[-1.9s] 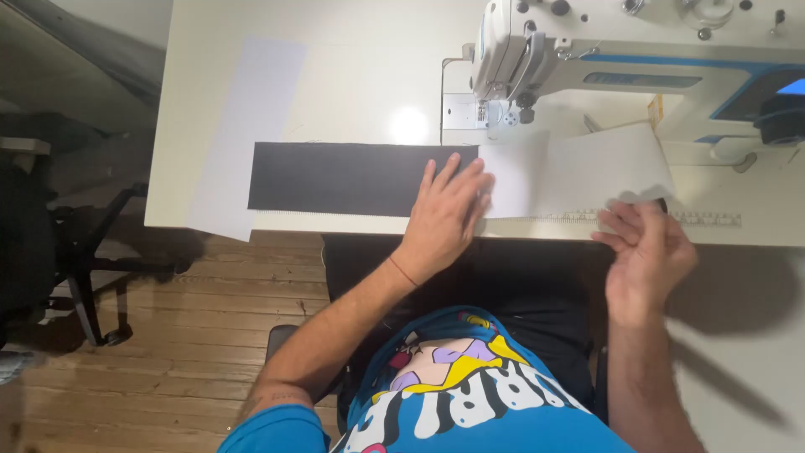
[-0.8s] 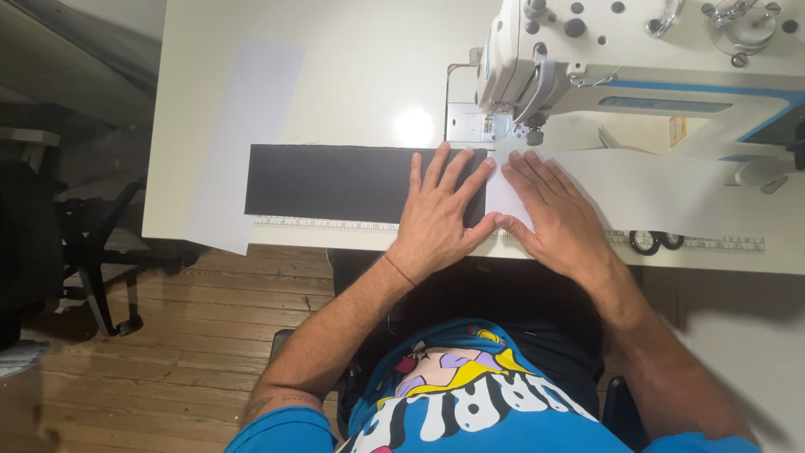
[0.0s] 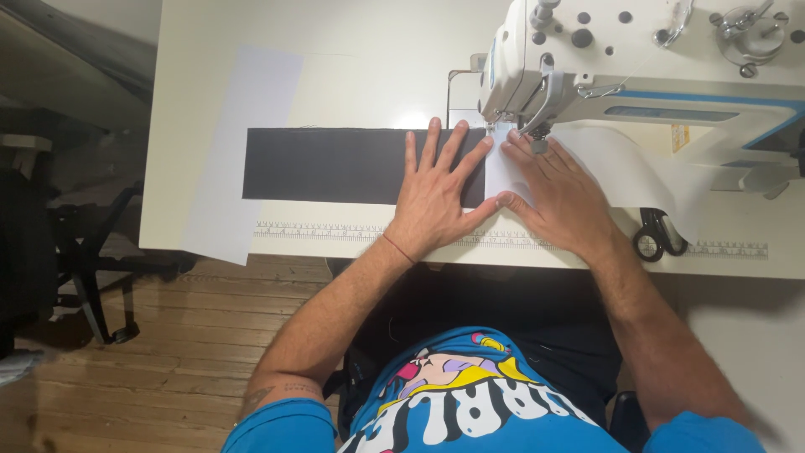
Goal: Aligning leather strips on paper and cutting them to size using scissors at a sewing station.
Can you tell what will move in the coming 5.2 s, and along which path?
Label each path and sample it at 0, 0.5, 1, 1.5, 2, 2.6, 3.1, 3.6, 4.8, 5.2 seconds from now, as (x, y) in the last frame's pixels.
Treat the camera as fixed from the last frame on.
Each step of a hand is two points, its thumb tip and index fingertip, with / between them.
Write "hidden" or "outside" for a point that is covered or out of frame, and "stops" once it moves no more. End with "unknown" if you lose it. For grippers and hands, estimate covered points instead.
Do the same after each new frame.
left hand: (507, 200)/(490, 142) (503, 194)/(476, 132) (501, 196)/(472, 130) (502, 197)/(473, 130) (506, 192)/(471, 127) (505, 188)/(471, 124) (504, 186)/(470, 116) (503, 187)/(468, 116) (506, 192)/(471, 120) (505, 183)/(473, 116)
right hand: (498, 198)/(504, 146) (499, 198)/(505, 145) (500, 196)/(510, 143) (498, 202)/(519, 144) (498, 199)/(527, 141) (497, 197)/(527, 141) (666, 182)/(711, 165) (651, 202)/(712, 173) (501, 213)/(530, 155) (491, 214)/(533, 153)

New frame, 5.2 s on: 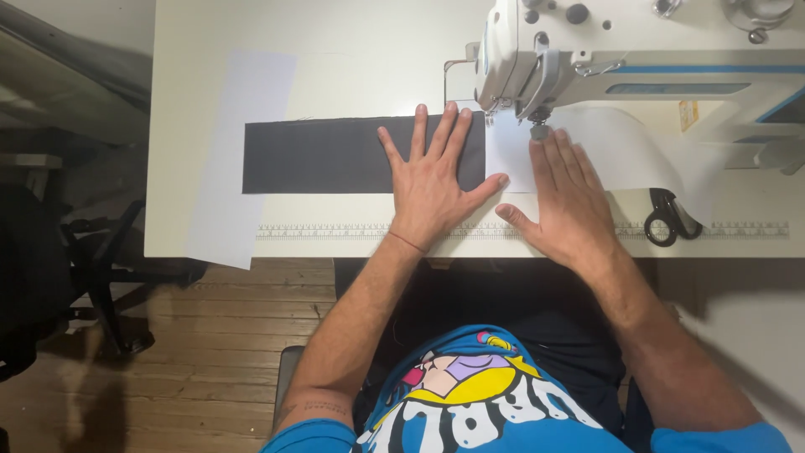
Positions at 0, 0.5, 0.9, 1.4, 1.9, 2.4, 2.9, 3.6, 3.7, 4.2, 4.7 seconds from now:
black and white joined strip: (485, 150) (485, 144) (484, 137) (483, 128) (482, 119) (481, 113) (482, 105) (473, 94) stops
left hand: (506, 177)/(470, 111) (508, 170)/(470, 102) (510, 175)/(465, 92) (443, 151)/(437, 98) (442, 143)/(437, 90) (442, 136)/(437, 82) (441, 128)/(436, 75) (436, 120)/(433, 66) stops
right hand: (493, 209)/(534, 144) (494, 200)/(534, 135) (501, 193)/(534, 127) (502, 183)/(536, 128) (504, 177)/(539, 132) (504, 166)/(537, 129) (505, 159)/(538, 134) (703, 198)/(730, 162) (715, 201)/(749, 169) (708, 209)/(720, 181) (706, 209)/(750, 174)

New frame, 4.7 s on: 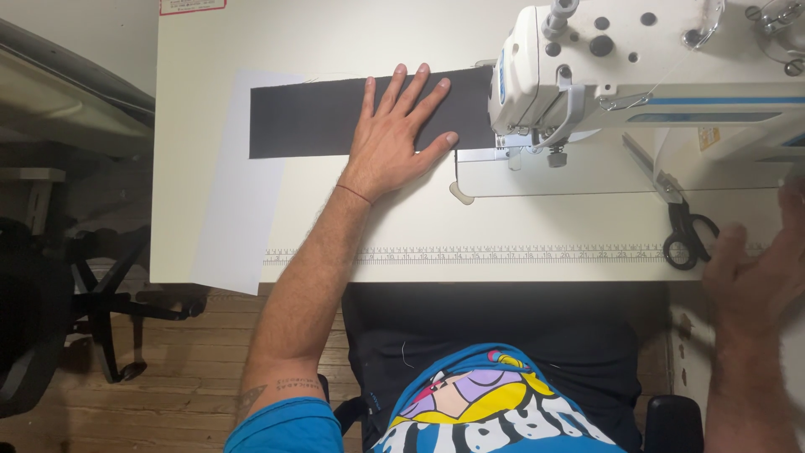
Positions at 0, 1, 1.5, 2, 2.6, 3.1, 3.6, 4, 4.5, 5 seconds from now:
black and white joined strip: (488, 108) (426, 160) (412, 182) (405, 201) (395, 202) (373, 198) (308, 241) stops
black-handled scissors: (674, 201) (677, 198) (580, 266) (513, 225) (496, 217) (488, 210) (451, 233) (416, 227) (413, 224) (404, 218)
left hand: (453, 135)/(447, 80) (460, 170)/(391, 129) (453, 181)/(413, 208) (453, 194)/(418, 212) (459, 203)/(414, 206) (457, 207)/(412, 219) (362, 174)/(359, 166) (361, 154)/(360, 161) stops
right hand: (739, 226)/(787, 191) (672, 252)/(694, 237) (577, 291)/(586, 316) (532, 225)/(525, 268) (506, 210)/(511, 251) (497, 217)/(511, 256) (475, 242)/(479, 276) (445, 217)/(443, 264) (442, 209)/(442, 257) (428, 208)/(439, 252)

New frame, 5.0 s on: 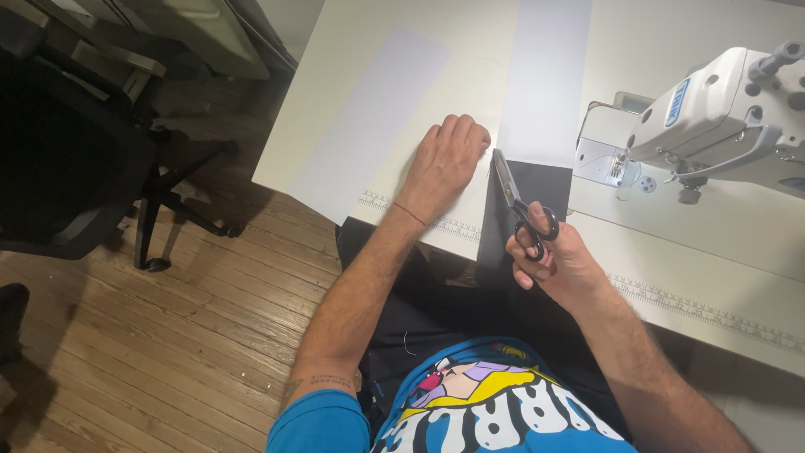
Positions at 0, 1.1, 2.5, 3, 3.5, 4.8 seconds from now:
white paper strip: (369, 122) (369, 122) (392, 144) (438, 171) (447, 178) (445, 175)
black-handled scissors: (517, 205) (726, 262) stops
left hand: (485, 144)/(478, 146) (436, 212)/(416, 158) unknown
right hand: (534, 206)/(525, 250) (505, 287)/(517, 230) (426, 233)/(426, 213) (487, 245)/(511, 243) (514, 246)/(548, 262) (496, 271)/(497, 273)

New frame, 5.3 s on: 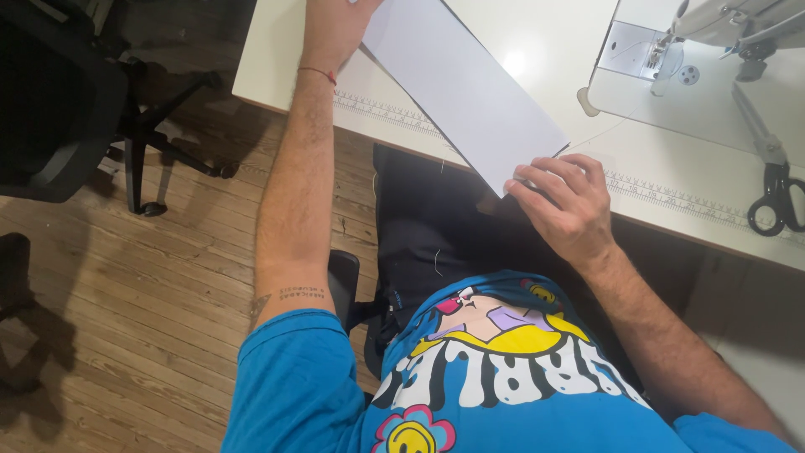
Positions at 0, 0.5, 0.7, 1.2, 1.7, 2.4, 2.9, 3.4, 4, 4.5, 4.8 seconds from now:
white paper strip: (453, 86) (449, 84) (448, 77) (446, 86) (472, 132) (467, 133) (493, 120) (500, 101) (499, 100) (505, 93) (496, 98)
right hand: (511, 185)/(510, 188) (495, 199)/(493, 194) (501, 180)/(498, 172) (485, 195)/(479, 190) (541, 218)/(514, 239) (527, 224)/(528, 223) (577, 188)/(611, 169) (594, 157)/(629, 131) (599, 152)/(626, 129) (615, 138)/(641, 130) (564, 155)/(608, 110)

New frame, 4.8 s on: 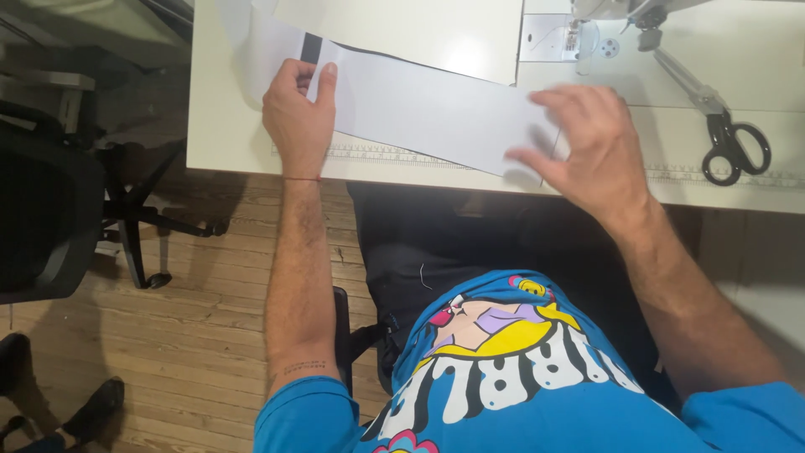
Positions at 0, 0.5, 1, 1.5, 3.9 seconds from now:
white paper strip: (434, 112) (437, 100) (556, 37) (453, 104) (449, 82)
left hand: (328, 65)/(318, 77) (337, 62)/(328, 62) (480, 178)/(481, 123) (351, 39)/(342, 32) (352, 77)/(334, 63)
right hand: (512, 151)/(541, 100) (529, 133)/(548, 70) outside (559, 148)/(564, 156) (578, 133)/(551, 128)

